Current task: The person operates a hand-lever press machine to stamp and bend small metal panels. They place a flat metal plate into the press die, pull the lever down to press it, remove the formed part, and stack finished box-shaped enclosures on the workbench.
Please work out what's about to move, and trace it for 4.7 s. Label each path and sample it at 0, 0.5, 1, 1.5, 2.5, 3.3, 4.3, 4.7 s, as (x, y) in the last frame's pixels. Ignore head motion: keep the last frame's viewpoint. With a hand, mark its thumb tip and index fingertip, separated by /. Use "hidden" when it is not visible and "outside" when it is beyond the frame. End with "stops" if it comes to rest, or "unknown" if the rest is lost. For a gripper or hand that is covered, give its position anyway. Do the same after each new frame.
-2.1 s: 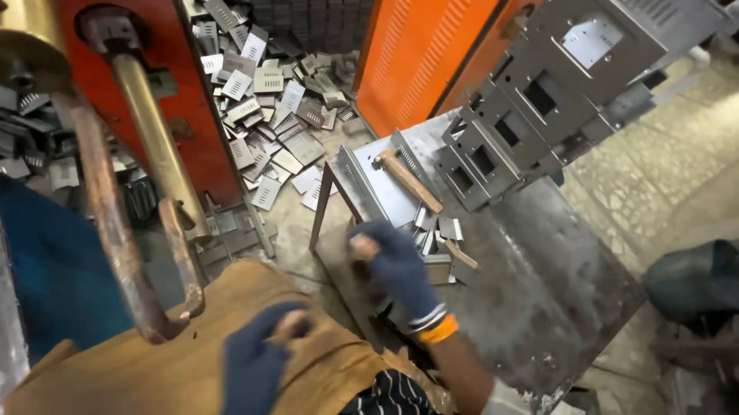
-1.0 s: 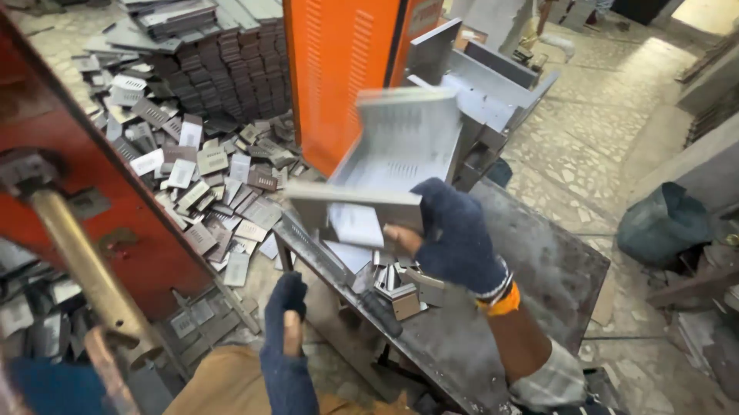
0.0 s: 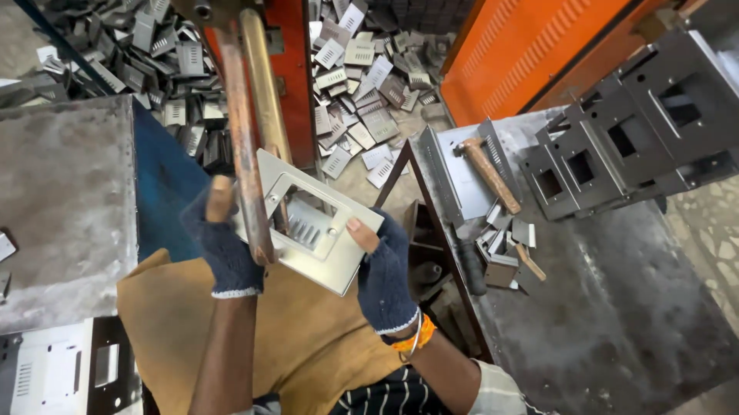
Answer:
vented metal enclosure with rectangular window: (307, 221) (286, 234) (280, 241) (300, 235) (314, 263) (324, 261) (327, 256) (337, 255)
small bent metal bracket: hidden hidden hidden (472, 195) (303, 260) (310, 255) (312, 251) (321, 251)
left hand: (218, 186)/(237, 203) (235, 202)/(221, 182) (226, 200)/(221, 217) (238, 187)/(239, 198) (250, 201)/(262, 199) (266, 212)/(260, 217) (267, 218)/(253, 213) (273, 215)/(263, 222)
right hand: (359, 224)/(348, 222) (488, 220)/(499, 208) (494, 218)/(504, 214) (471, 200)/(478, 183) (305, 266)/(291, 251) (306, 271)/(289, 262) (309, 269)/(294, 253) (329, 268)/(316, 246)

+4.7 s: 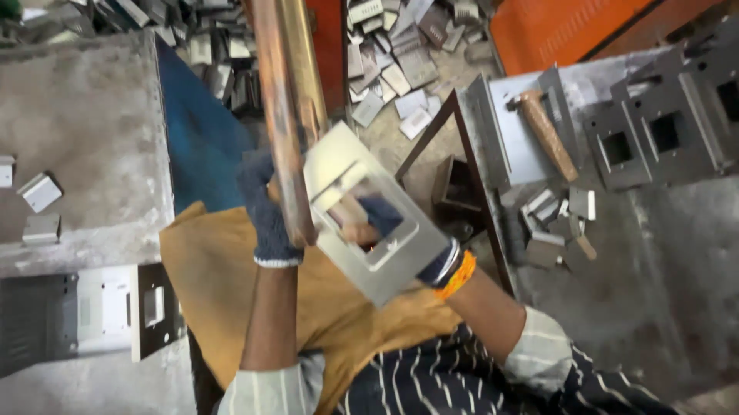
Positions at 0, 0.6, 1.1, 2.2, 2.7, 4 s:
vented metal enclosure with rectangular window: (364, 216) (323, 180) (306, 176) (314, 189) (367, 199) (30, 330)
left hand: (296, 167)/(284, 173) (281, 216)/(211, 153) (315, 239)/(314, 197) (185, 211)/(231, 166) (192, 213)/(252, 177) outside/(39, 350)
right hand: (356, 232)/(341, 204) (376, 165)/(365, 161) (354, 157)/(344, 155) (372, 170)/(359, 162) (443, 158)/(408, 159) (258, 329)/(250, 297)

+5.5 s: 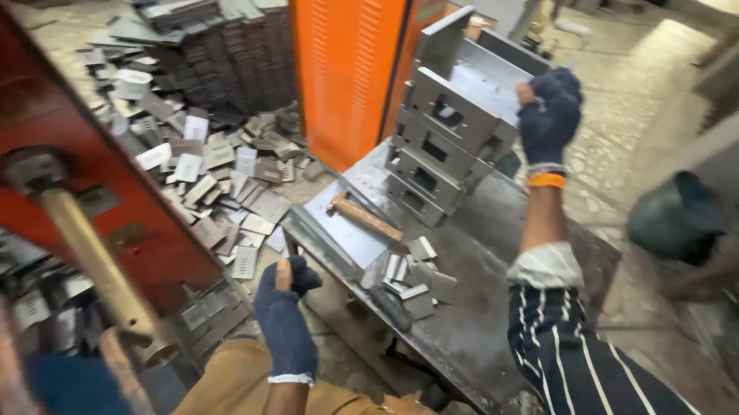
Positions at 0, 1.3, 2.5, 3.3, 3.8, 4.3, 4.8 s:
vented metal enclosure with rectangular window: (514, 63) (307, 337) (179, 377) (191, 382) (190, 387) (207, 366) (216, 364)
small bent metal bracket: hidden hidden hidden hidden (400, 253) (322, 301) (312, 302)
left hand: (278, 267)/(300, 264) (236, 347)/(257, 371) (20, 404)/(80, 378) (167, 411)/(71, 403) (98, 389)/(70, 378) (123, 362)/(128, 376) (126, 367)/(122, 372)
right hand: (523, 80)/(531, 88) (291, 298)/(296, 283) (218, 320)/(221, 326) (385, 261)/(387, 237) (398, 235)/(406, 221) (335, 278)/(320, 290) (315, 311)/(314, 306)

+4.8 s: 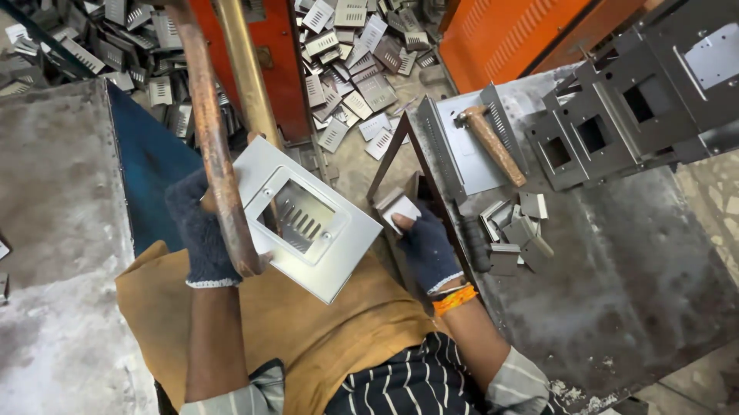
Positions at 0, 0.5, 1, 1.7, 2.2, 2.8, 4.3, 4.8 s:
vented metal enclosure with rectangular window: (300, 219) (291, 245) (309, 245) (315, 251) (316, 251) (316, 248) (273, 207) (258, 210)
small bent metal bracket: (397, 209) (352, 222) (297, 240) (297, 246) (297, 247) (296, 244) hidden hidden
left hand: (231, 181)/(226, 184) (230, 194)/(217, 184) (227, 189)/(237, 186) (282, 250)/(242, 190) (253, 201)/(252, 210) (248, 196)/(250, 198) (285, 263)/(227, 210) (269, 275)/(273, 226)
right hand: (397, 218)/(397, 213) (331, 228)/(309, 219) (300, 256)/(292, 237) (293, 263)/(279, 242) (292, 263)/(277, 242) (291, 260)/(276, 236) (318, 198)/(309, 197) (305, 196)/(298, 192)

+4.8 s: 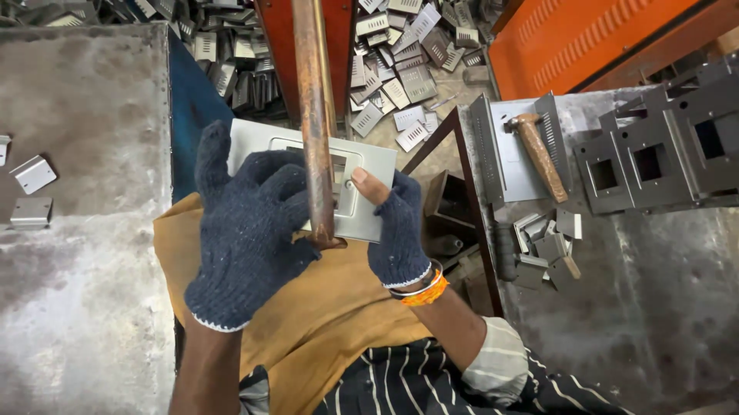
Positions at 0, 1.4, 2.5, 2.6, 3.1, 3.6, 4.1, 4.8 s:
vented metal enclosure with rectangular window: (312, 182) (344, 177) (41, 281) (33, 296) (33, 303) hidden hidden hidden
vented metal enclosure with rectangular window: hidden hidden hidden hidden hidden outside outside (518, 192)
left hand: (313, 250)/(328, 201) (249, 215)/(261, 200) (37, 306)/(27, 334) (66, 312)/(50, 335) (115, 289)/(108, 289) (415, 222)/(427, 220) (433, 194)/(448, 201) (403, 157)/(437, 156)
right hand: (361, 176)/(350, 171) (403, 194)/(400, 172) (258, 338)/(251, 293) (278, 326)/(272, 292) (280, 303)/(276, 283) (478, 188)/(484, 177) outside (573, 196)/(596, 182)

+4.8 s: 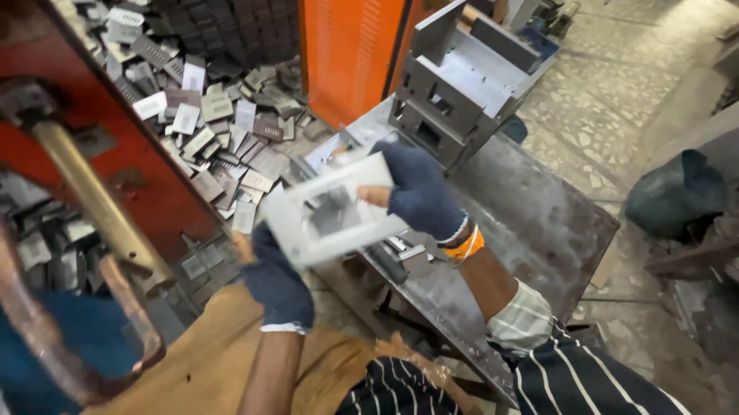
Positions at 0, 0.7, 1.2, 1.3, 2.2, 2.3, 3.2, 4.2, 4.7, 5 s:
vented metal enclosure with rectangular window: (335, 210) (132, 355) (157, 315) (161, 306) (169, 312) (172, 306) (185, 313) (212, 346) stops
small bent metal bracket: hidden hidden hidden hidden hidden hidden (336, 209) (196, 348) stops
left hand: (236, 239)/(270, 218) outside/(23, 380) (4, 355)/(61, 326) (24, 332)/(74, 332) (97, 311)/(101, 320) (108, 321)/(109, 327) (91, 326)/(81, 320) (64, 346)/(107, 321) (140, 322)/(140, 332) (184, 357)/(126, 327)
right hand: (359, 192)/(370, 172) (168, 288)/(165, 288) (212, 269)/(209, 272) (222, 269)/(218, 273) (393, 221)/(396, 197) (393, 221)/(395, 195) (345, 203)/(332, 198) (202, 349)/(185, 343) (189, 379)/(178, 371) (190, 375)/(181, 370)

